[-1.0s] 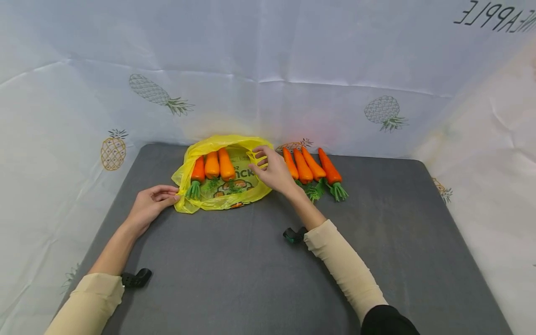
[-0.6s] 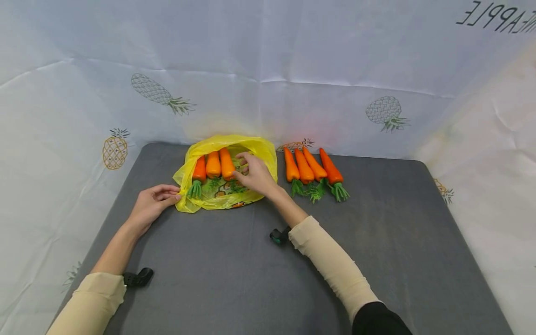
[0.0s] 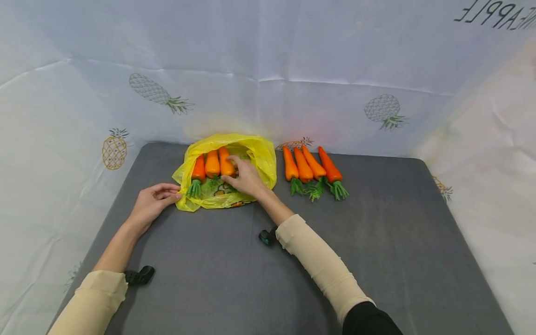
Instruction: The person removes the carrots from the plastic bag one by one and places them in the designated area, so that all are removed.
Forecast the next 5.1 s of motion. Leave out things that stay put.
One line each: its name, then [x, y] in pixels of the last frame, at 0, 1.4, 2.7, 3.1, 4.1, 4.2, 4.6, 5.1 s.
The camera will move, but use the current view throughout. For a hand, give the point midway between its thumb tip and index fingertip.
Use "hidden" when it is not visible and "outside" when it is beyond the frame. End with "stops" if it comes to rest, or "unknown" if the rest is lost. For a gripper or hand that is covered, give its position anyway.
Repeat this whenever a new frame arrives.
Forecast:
orange toy carrot: [226, 164] [242, 161] [325, 159] [341, 161] [346, 169] stops
right hand: [221, 167] [242, 165] [329, 165] [347, 167] [351, 176] [351, 176] [351, 176] [351, 166]

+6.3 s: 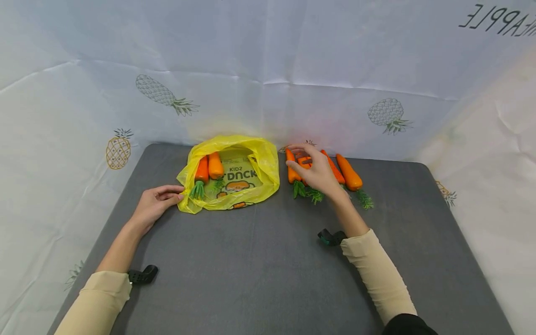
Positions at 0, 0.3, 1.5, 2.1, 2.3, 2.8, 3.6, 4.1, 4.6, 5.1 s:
orange toy carrot: [215, 166] [215, 166] [215, 166] [215, 166] [215, 166] [215, 166] [219, 168] [223, 168] [228, 173] [262, 163]
right hand: [288, 156] [268, 156] [215, 168] [210, 170] [209, 170] [206, 172] [212, 173] [217, 172] [226, 182] [263, 173]

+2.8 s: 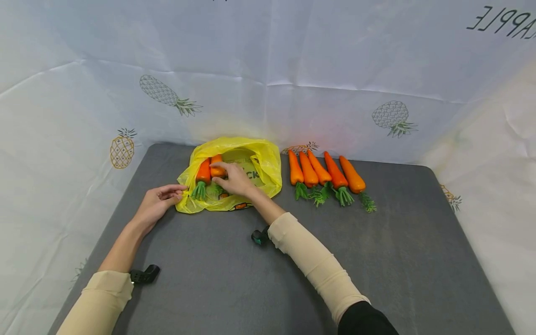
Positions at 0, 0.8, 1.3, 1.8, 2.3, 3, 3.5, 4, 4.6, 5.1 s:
orange toy carrot: [218, 167] [221, 169] [225, 169] [230, 175] [264, 165] [320, 163] [360, 163] [372, 171] [371, 177] [371, 177]
right hand: [208, 172] [214, 173] [219, 173] [228, 183] [265, 175] [325, 171] [364, 171] [377, 176] [376, 184] [380, 180]

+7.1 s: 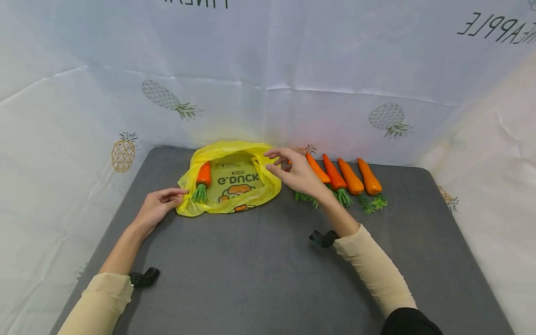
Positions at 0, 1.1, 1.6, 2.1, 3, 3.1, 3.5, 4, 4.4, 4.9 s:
red-orange toy carrot: [204, 175] [204, 175] [204, 176] [209, 176] [221, 172] [223, 173] [233, 178] [257, 192] [288, 204] [299, 216]
right hand: [265, 162] [201, 176] [192, 180] [200, 182] [212, 177] [214, 179] [227, 187] [254, 207] [286, 220] [296, 232]

